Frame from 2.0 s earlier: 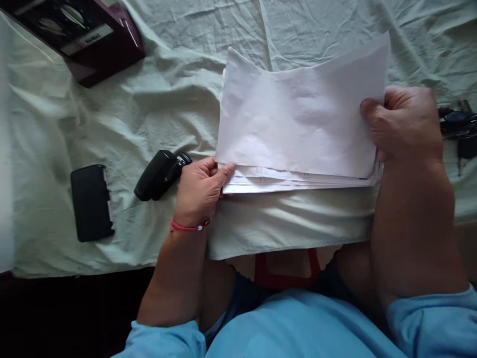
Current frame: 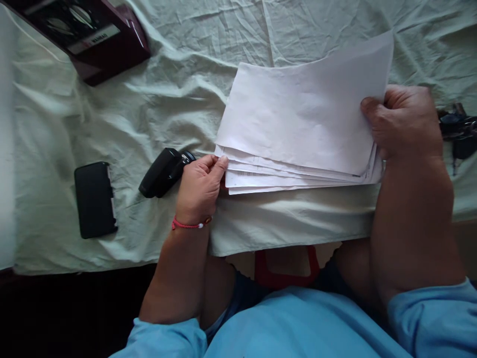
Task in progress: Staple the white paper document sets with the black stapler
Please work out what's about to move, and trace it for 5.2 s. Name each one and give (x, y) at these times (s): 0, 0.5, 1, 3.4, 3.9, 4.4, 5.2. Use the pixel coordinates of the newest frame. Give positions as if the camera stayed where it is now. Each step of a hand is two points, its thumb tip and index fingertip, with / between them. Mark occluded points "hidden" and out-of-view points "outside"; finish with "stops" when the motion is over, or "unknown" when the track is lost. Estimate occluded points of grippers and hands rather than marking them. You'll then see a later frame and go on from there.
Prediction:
stack of white paper documents: (304, 121) (303, 122) (302, 121) (278, 102) (302, 146) (289, 96) (287, 110)
left hand: (235, 154)/(227, 170) (236, 153)/(226, 168) (224, 142)/(225, 159) unknown
right hand: (365, 105)/(359, 116) (361, 105)/(357, 117) (353, 99)/(350, 105) (334, 125)/(337, 122) (337, 143)/(352, 128) (330, 134)/(331, 123) (327, 132)/(332, 123)

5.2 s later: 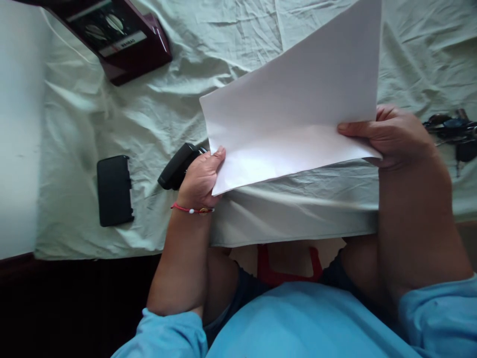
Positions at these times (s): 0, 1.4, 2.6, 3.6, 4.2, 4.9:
stack of white paper documents: (298, 111) (303, 101) (304, 93) (286, 115) (285, 118) (303, 94)
black stapler: (179, 166) (179, 166) (179, 166) (208, 164) (213, 169) (217, 169)
left hand: (232, 143)/(231, 155) (234, 152)/(232, 156) (209, 151)/(214, 160) (219, 169)/(219, 151) (222, 173)/(229, 155) (229, 166)/(235, 161)
right hand: (335, 132)/(339, 124) (337, 133)/(339, 128) (336, 124)/(352, 115) (347, 121)/(349, 112) (349, 119)/(340, 103) (338, 118)/(345, 115)

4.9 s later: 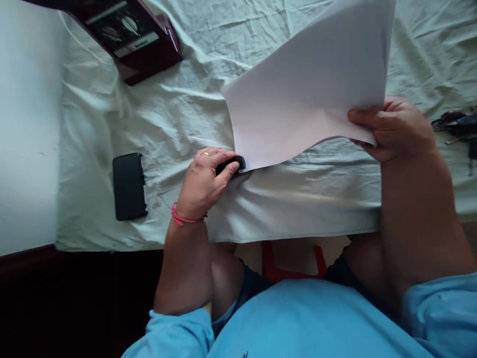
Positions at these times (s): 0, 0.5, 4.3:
stack of white paper documents: (313, 92) (316, 102) (335, 104)
black stapler: (227, 165) (216, 162) (210, 167)
left hand: (239, 162)/(244, 158) (221, 157)/(223, 149) (257, 141)/(258, 150)
right hand: (347, 115)/(355, 112) (354, 107)/(357, 113) (382, 107)/(379, 104)

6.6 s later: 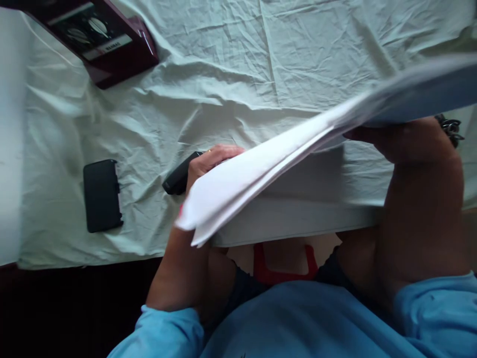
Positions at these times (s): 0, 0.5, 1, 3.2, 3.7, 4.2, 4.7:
stack of white paper documents: (309, 137) (319, 124) (284, 87) (300, 92) (307, 81) (302, 83) (302, 83)
black stapler: (181, 174) (181, 174) (181, 174) (181, 174) (181, 174) (205, 167) (207, 169)
left hand: (246, 165)/(247, 157) (251, 166)/(247, 156) (234, 149)/(234, 147) (242, 163)/(236, 165) (184, 152)/(185, 148) (205, 156)/(210, 157) (209, 157)/(215, 158)

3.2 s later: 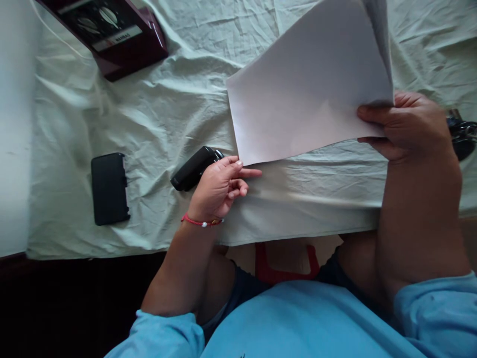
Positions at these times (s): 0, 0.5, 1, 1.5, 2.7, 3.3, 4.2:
stack of white paper documents: (313, 92) (318, 81) (313, 82) (314, 82) (301, 84) (301, 83) (300, 93)
black stapler: (195, 168) (195, 168) (215, 164) (217, 166) (209, 170) (212, 166) (220, 168)
left hand: (251, 161)/(244, 163) (193, 148)/(194, 145) (214, 153)/(218, 155) (218, 154)/(224, 156) (267, 179)/(251, 159) (215, 158)/(218, 154) (230, 165)/(229, 165)

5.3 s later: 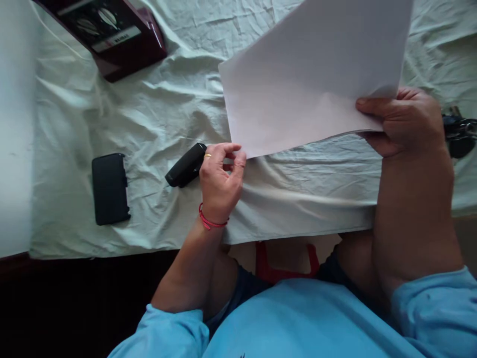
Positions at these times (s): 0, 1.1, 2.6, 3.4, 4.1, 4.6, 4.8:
stack of white paper documents: (317, 82) (305, 126) (310, 119) stops
left hand: (244, 154)/(241, 149) (262, 151)/(254, 158) (254, 145)/(248, 167) (250, 154)/(248, 169) (258, 156)/(246, 165) (268, 167)/(255, 160) (266, 171)/(253, 164)
right hand: (352, 109)/(364, 99) (364, 116)/(360, 121) (370, 109)/(375, 121) (367, 107)/(382, 121) (361, 107)/(377, 123) (369, 110)/(376, 123) (364, 108)/(372, 122)

